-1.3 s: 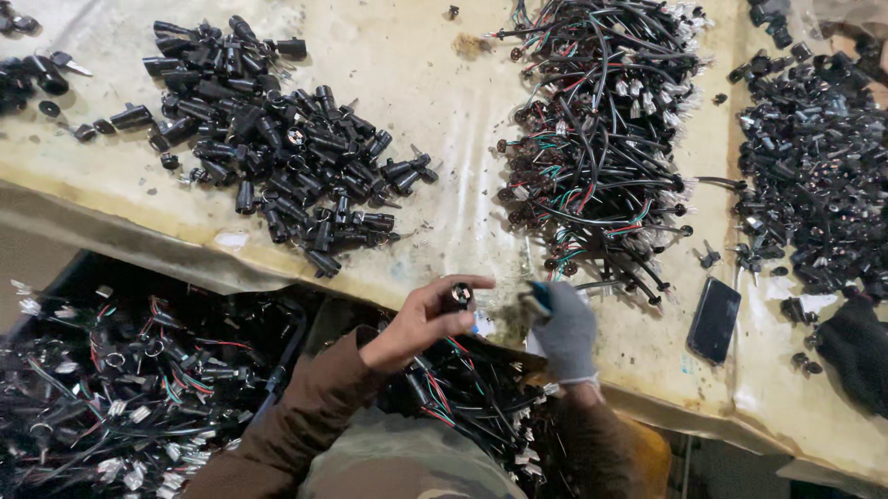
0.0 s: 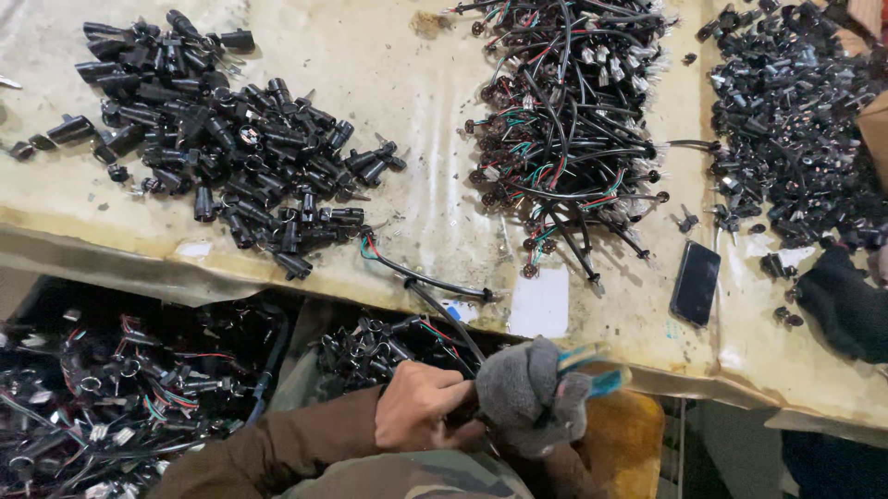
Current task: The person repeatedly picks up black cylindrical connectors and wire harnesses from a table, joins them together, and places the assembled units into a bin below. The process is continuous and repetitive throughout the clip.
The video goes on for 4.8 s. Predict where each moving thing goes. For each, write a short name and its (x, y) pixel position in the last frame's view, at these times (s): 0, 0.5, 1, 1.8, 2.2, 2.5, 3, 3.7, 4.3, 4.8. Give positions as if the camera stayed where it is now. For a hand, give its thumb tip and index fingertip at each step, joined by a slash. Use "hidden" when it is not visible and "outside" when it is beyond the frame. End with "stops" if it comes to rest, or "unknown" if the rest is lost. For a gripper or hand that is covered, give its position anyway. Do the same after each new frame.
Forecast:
teal-handled pliers: (588, 371) (567, 302) (620, 208) (467, 256) (482, 244) (509, 248) (483, 361) (572, 380) (543, 352) (365, 253)
black cylindrical connector: (469, 402) (392, 419) hidden hidden hidden hidden hidden hidden hidden hidden
black cylindrical connector: hidden hidden hidden (412, 231) (426, 284) (425, 292) (434, 357) (463, 403) (428, 417) hidden
black wire harness with colored leads: (458, 327) (462, 384) hidden hidden hidden hidden hidden hidden hidden hidden
black wire harness with colored leads: hidden hidden hidden hidden hidden hidden (421, 289) (450, 327) (448, 351) (412, 385)
black wire harness with colored leads: (419, 277) (419, 277) (419, 277) (419, 277) (419, 277) (419, 277) (419, 277) (419, 277) (419, 277) (440, 281)
left hand: (473, 429)/(472, 396) (420, 448)/(438, 428) (414, 333)/(427, 302) (415, 228)/(423, 210) (419, 274)/(440, 282) (444, 309)/(448, 294) (445, 387)/(437, 360) (470, 418)/(472, 379) (424, 438)/(428, 410) (393, 402)/(416, 358)
right hand: (583, 385)/(543, 394) (524, 290)/(536, 286) (572, 197)/(584, 196) (475, 269)/(475, 240) (470, 256)/(487, 247) (489, 246)/(504, 241) (444, 363)/(448, 349) (506, 405)/(506, 391) (498, 352)/(495, 359) (376, 259)/(381, 240)

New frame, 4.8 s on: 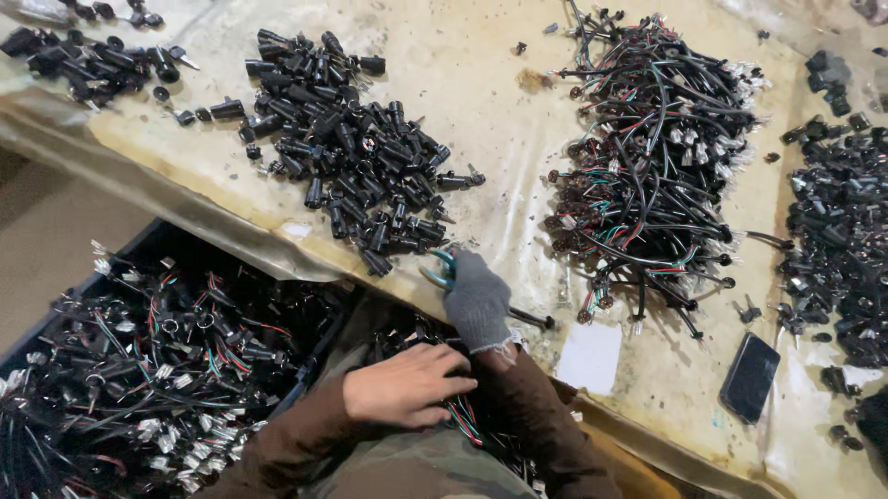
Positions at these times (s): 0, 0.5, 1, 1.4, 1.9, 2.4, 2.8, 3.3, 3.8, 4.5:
teal-handled pliers: (443, 269) (718, 409) (532, 304) (529, 310) (537, 393) (648, 434) (635, 458) (676, 323) (781, 329) (533, 308)
black cylindrical connector: hidden hidden (466, 263) (481, 328) (487, 377) (499, 399) (505, 438) (449, 428) hidden hidden
black cylindrical connector: (455, 182) (455, 182) (455, 182) (455, 182) (455, 182) (455, 182) (455, 182) (455, 182) (455, 182) (503, 276)
black wire harness with colored leads: (509, 310) (699, 308) (621, 300) (570, 295) (519, 290) (553, 362) (539, 351) (549, 437) hidden hidden
black wire harness with colored leads: hidden hidden hidden hidden hidden hidden hidden hidden (739, 294) (589, 285)
left hand: (441, 414)/(472, 377) (407, 256)/(400, 229) (472, 270)/(475, 247) (483, 311)/(493, 326) (498, 408)/(508, 385) (512, 418)/(518, 386) (511, 461)/(519, 427) (462, 450)/(493, 436) (472, 292)/(486, 255) (496, 284)/(507, 262)
right hand: (451, 277)/(460, 261) (663, 326)/(683, 321) (527, 317)/(542, 299) (523, 314)/(539, 300) (515, 390)/(520, 373) (628, 437)/(602, 407) (625, 470)/(585, 465) (642, 305)/(666, 302) (741, 290)/(746, 299) (529, 314)/(540, 303)

